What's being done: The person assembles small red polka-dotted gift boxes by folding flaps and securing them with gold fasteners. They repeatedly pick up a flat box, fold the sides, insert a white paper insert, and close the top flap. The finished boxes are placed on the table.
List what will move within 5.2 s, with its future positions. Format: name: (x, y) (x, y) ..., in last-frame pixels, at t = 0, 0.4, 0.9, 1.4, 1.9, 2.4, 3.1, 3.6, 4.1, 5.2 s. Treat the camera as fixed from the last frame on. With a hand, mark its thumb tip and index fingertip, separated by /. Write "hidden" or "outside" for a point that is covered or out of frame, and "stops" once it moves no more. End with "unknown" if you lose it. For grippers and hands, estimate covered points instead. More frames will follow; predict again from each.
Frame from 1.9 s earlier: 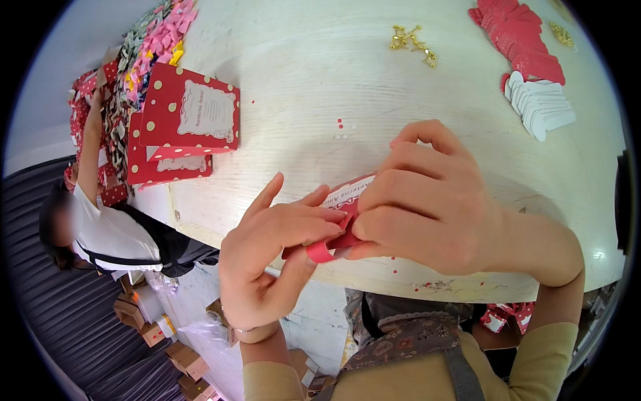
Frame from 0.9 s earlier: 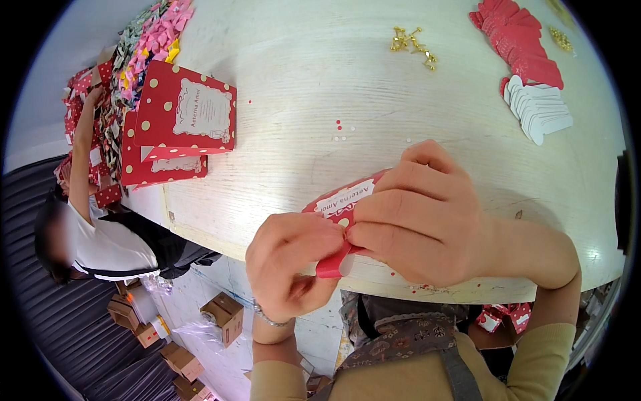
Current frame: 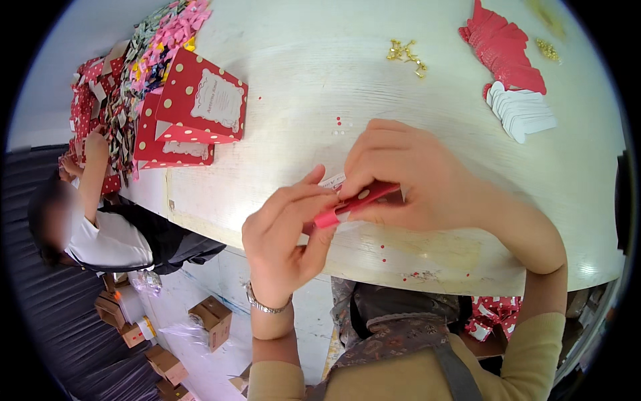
red polka-dot gift box: (359, 198) (355, 203) (509, 353) hidden hidden hidden hidden hidden hidden hidden
red polka-dot gift box: (203, 98) (203, 98) (206, 102) (348, 152) (363, 172) (376, 163) (379, 189) (382, 209) (353, 141) (367, 170)
red paper handle strip: (327, 219) (340, 199) hidden hidden hidden hidden hidden hidden hidden hidden
left hand: (335, 207)/(330, 199) (338, 197)/(331, 193) (198, 133)/(175, 122) (312, 180)/(227, 167) (316, 165)/(318, 164) (316, 167)/(333, 157) (337, 171)/(335, 152) (343, 181)/(346, 175) (361, 190)/(330, 165) (342, 159)/(337, 143)
right hand: (357, 214)/(360, 197) (359, 212)/(375, 199) (499, 332)/(493, 308) (368, 205)/(398, 169) (378, 172)/(397, 162) (399, 144)/(407, 150) (391, 156)/(380, 143) (414, 194)/(399, 192) (356, 218)/(342, 202) (417, 181)/(416, 170)

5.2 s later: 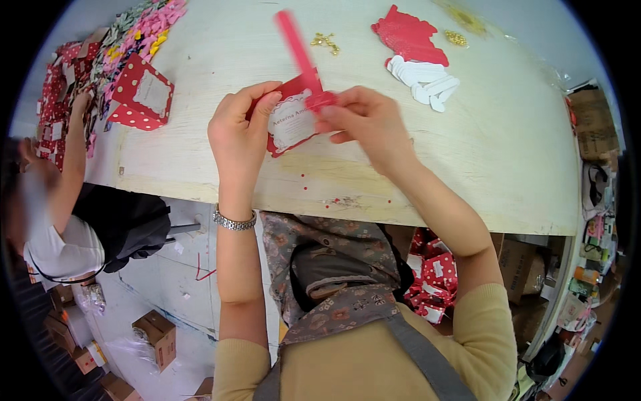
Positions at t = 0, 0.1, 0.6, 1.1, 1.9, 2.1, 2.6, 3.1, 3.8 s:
red paper handle strip: (301, 58) (275, 68) (278, 88) (280, 98) (291, 87) (291, 95) (313, 116) (301, 96) (299, 104)
left hand: (271, 95)/(268, 87) (272, 100)/(270, 90) (282, 114)/(277, 100) (281, 116)/(273, 101) (283, 112)/(277, 99) (284, 112)/(278, 99) (283, 114)/(281, 102) (281, 108)/(278, 98) (278, 110)/(276, 101)
right hand: (326, 107)/(327, 106) (307, 110)/(309, 112) (351, 58)/(350, 56) (350, 50)/(346, 48) (354, 47)/(354, 49) (336, 85)/(332, 76) (304, 117)/(303, 104) (351, 63)/(354, 59) (363, 65)/(360, 62)

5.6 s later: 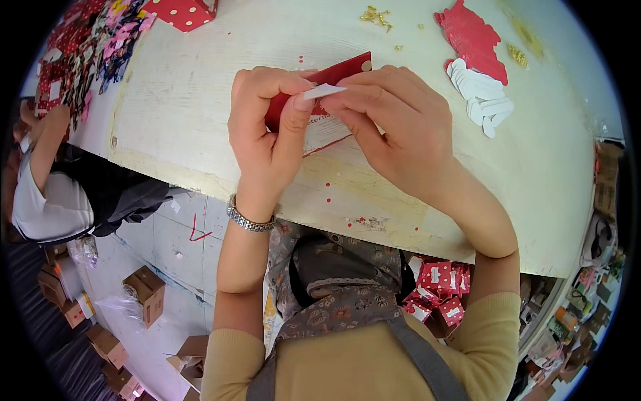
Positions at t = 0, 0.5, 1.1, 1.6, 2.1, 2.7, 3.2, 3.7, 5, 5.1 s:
red polka-dot gift box: (320, 103) (324, 105) (327, 104) (338, 99) (344, 101) (341, 105) (344, 102) (311, 112) (315, 95) (314, 95)
red paper handle strip: (320, 92) (322, 86) (332, 76) (367, 98) (377, 110) (406, 112) (371, 88) (285, 110) (276, 106) (275, 109)
small gold fastener: hidden (318, 99) (320, 109) (345, 120) (345, 121) (344, 121) (326, 120) (307, 120) (301, 123) (301, 126)
left hand: (309, 92)/(305, 87) (308, 95)/(305, 90) (312, 111)/(312, 97) (334, 126)/(323, 97) (338, 136)/(324, 119) (334, 138)/(319, 128) (301, 94)/(313, 74) (277, 112)/(287, 88) (288, 96)/(274, 89) (289, 94)/(272, 89)
right hand: (348, 117)/(339, 102) (345, 129)/(340, 107) (350, 126)/(341, 110) (369, 135)/(351, 117) (374, 144)/(356, 126) (373, 150)/(364, 122) (330, 116)/(346, 93) (314, 126)/(336, 115) (307, 132)/(331, 111) (307, 132)/(331, 112)

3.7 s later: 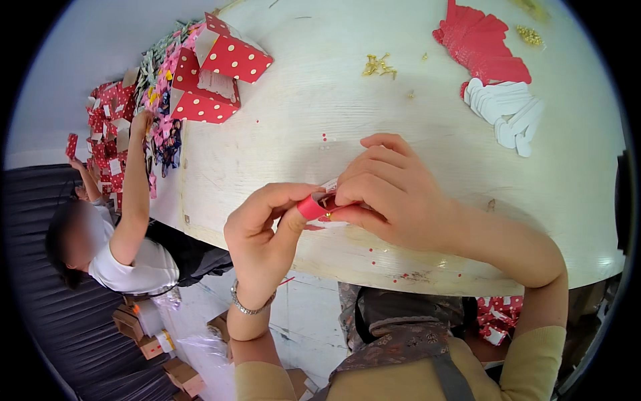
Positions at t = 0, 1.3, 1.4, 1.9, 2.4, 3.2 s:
red polka-dot gift box: (333, 204) (330, 190) (330, 191) (325, 194) (338, 207) (324, 213)
red paper handle strip: (311, 208) (299, 212) (298, 214) (308, 238) (329, 234) (290, 209)
left hand: (306, 206)/(308, 187) (302, 207)/(295, 196) (303, 205)/(293, 195) (318, 225)/(306, 217) (325, 218)/(326, 217) (299, 200)/(290, 191)
right hand: (337, 215)/(351, 204) (333, 220)/(345, 204) (334, 220)/(346, 203) (337, 219)/(343, 208) (344, 217)/(339, 204) (320, 214)/(328, 201)

